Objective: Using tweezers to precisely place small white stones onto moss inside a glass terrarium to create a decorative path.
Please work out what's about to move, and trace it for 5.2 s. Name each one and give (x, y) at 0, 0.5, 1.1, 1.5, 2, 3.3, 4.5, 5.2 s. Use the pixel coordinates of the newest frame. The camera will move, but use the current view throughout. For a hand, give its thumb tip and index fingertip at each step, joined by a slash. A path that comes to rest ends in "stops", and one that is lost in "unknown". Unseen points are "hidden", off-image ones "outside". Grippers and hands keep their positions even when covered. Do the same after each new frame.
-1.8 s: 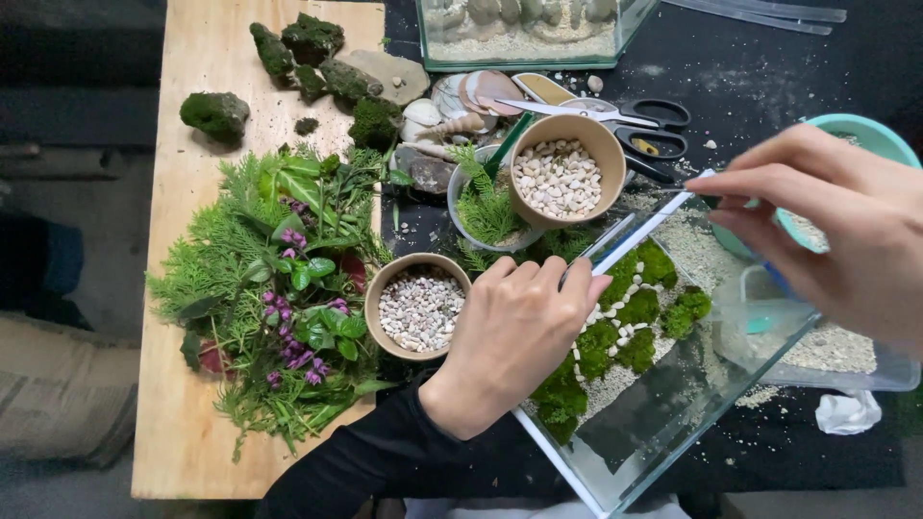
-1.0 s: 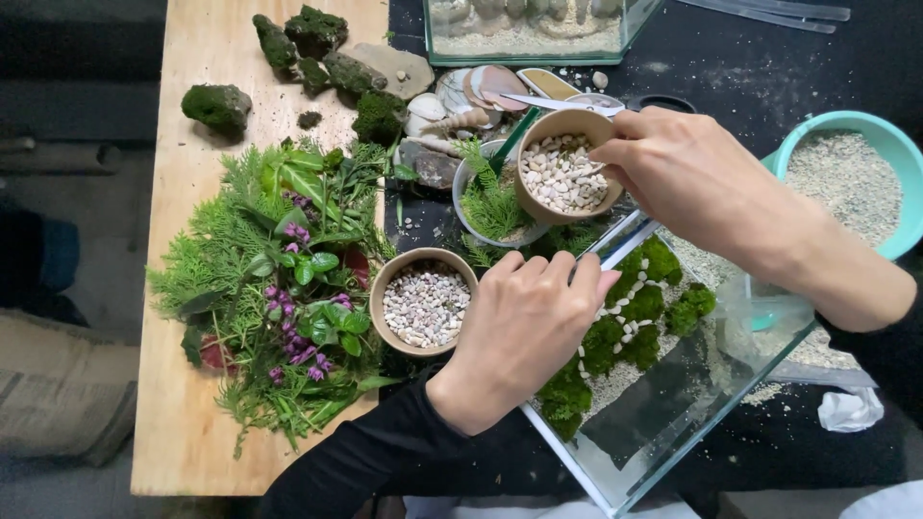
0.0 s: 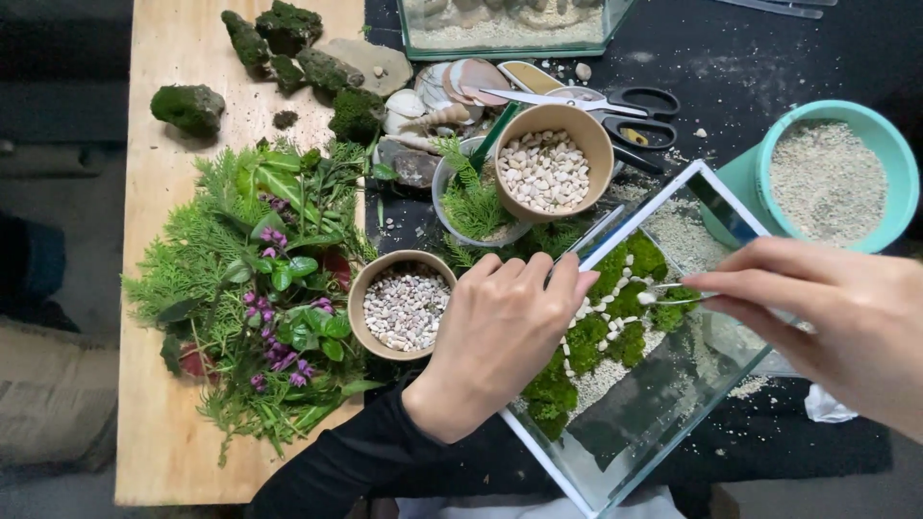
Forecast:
metal tweezers: (684, 294) (586, 313) hidden hidden hidden hidden hidden hidden
right hand: (721, 310)/(687, 281) (595, 322)/(586, 307) (605, 332)/(595, 342) (584, 343)/(588, 346) (596, 334)/(592, 341) (603, 332)/(595, 345) (583, 346)/(585, 363) (585, 341)/(582, 361)

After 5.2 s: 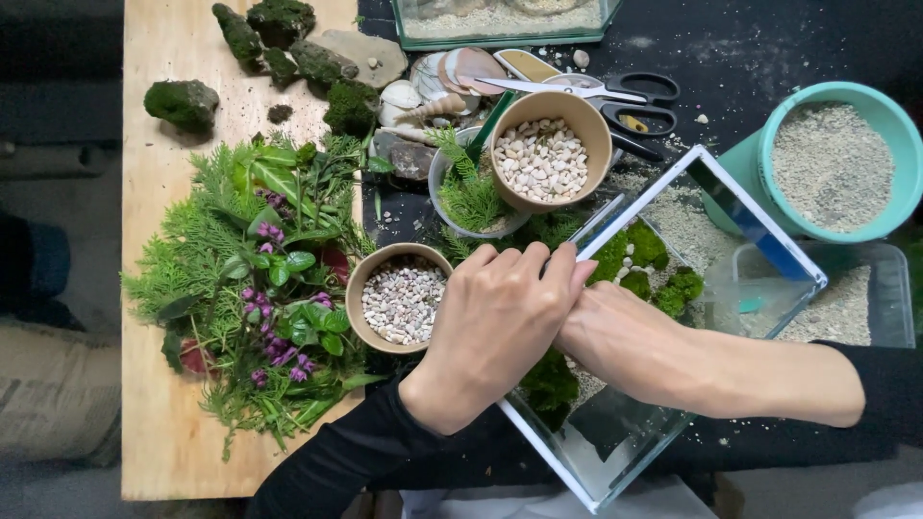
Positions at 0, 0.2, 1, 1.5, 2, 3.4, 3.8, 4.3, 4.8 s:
right hand: (584, 331)/(581, 352) (563, 325)/(587, 334) (597, 327)/(589, 323) (610, 316)/(596, 332) (601, 331)/(593, 351) (603, 323)/(602, 316) (583, 321)/(584, 317) (604, 328)/(589, 313) (610, 326)/(596, 317)

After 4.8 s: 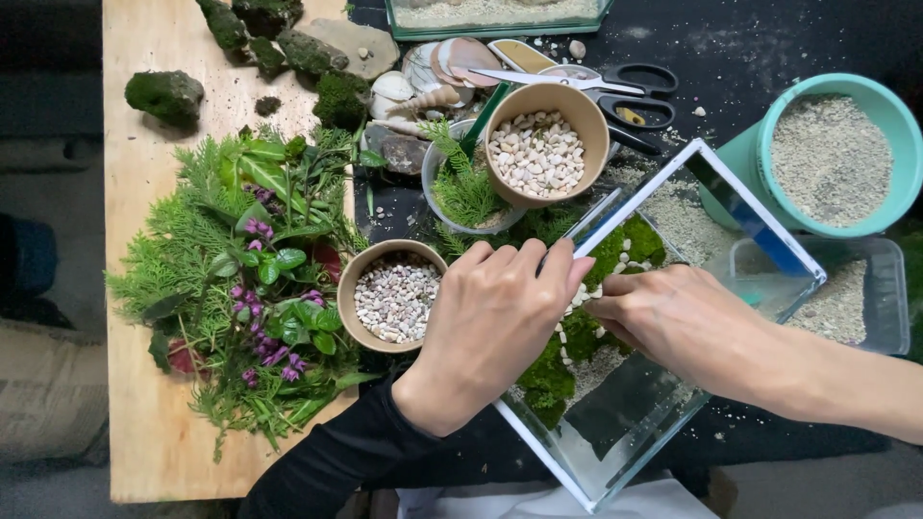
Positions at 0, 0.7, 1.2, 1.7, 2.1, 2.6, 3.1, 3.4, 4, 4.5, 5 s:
left hand: (589, 262)/(554, 268) (584, 264)/(556, 266) (585, 265)/(556, 257) (585, 265)/(555, 260) (588, 266)/(554, 264) (551, 235)/(530, 210) (471, 238)/(437, 233) (469, 243)/(438, 227) (454, 229)/(426, 228) (445, 233)/(417, 246) (446, 235)/(419, 250)
right hand: (606, 322)/(592, 313) (559, 324)/(596, 321) (584, 323)/(577, 336) (589, 321)/(577, 336) (588, 324)/(582, 341) (574, 321)/(546, 317) (631, 314)/(613, 299) (620, 316)/(612, 311) (620, 300)/(596, 281) (562, 336)/(554, 327) (559, 352)/(558, 336)

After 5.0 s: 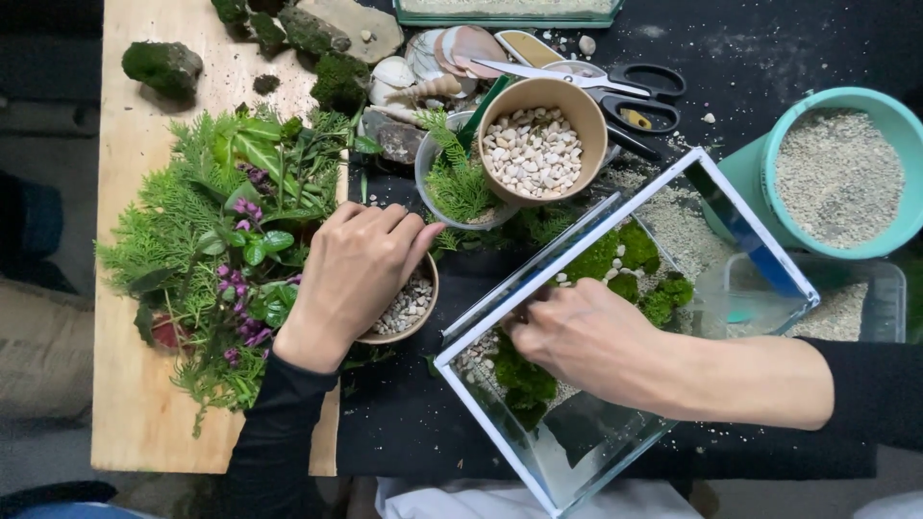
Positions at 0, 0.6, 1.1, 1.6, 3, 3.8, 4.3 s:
right hand: (545, 356)/(546, 340) (536, 358)/(540, 340) (617, 310)/(570, 288) (608, 311)/(610, 300) (603, 315)/(589, 292) (601, 327)/(593, 308) (603, 326)/(591, 304)

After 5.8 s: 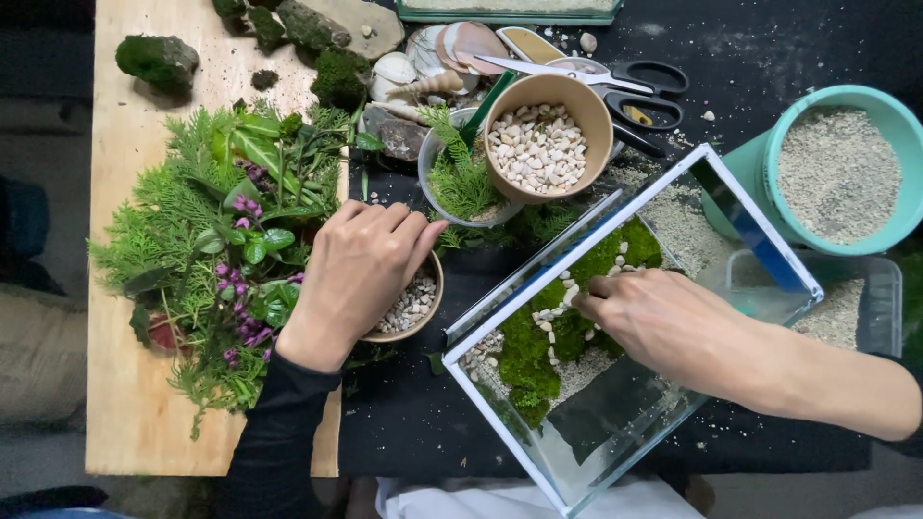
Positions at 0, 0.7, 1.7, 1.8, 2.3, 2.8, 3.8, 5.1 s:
metal tweezers: hidden hidden hidden hidden hidden hidden (604, 286) (636, 276)
right hand: (611, 314)/(598, 317) (608, 325)/(605, 324) (605, 326)/(608, 328) (602, 325)/(606, 327) (601, 327)/(604, 331) (617, 316)/(620, 321) (629, 286)/(611, 281) (649, 287)/(693, 307)

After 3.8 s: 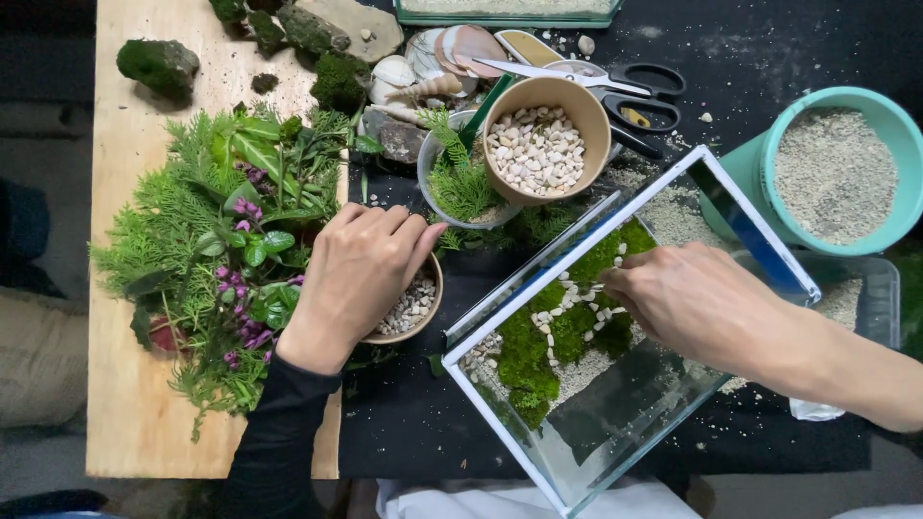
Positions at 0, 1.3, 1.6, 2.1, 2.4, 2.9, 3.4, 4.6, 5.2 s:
metal tweezers: (603, 287) (635, 277) (637, 276) (635, 274) (604, 307) (597, 318) hidden hidden hidden
right hand: (627, 287)/(610, 282) (647, 288)/(692, 308) (650, 293)/(700, 317) (645, 285)/(677, 304) (624, 310)/(664, 333) (612, 328)/(658, 339) (597, 319)/(638, 330) (523, 350)/(567, 359) (512, 344)/(550, 357)

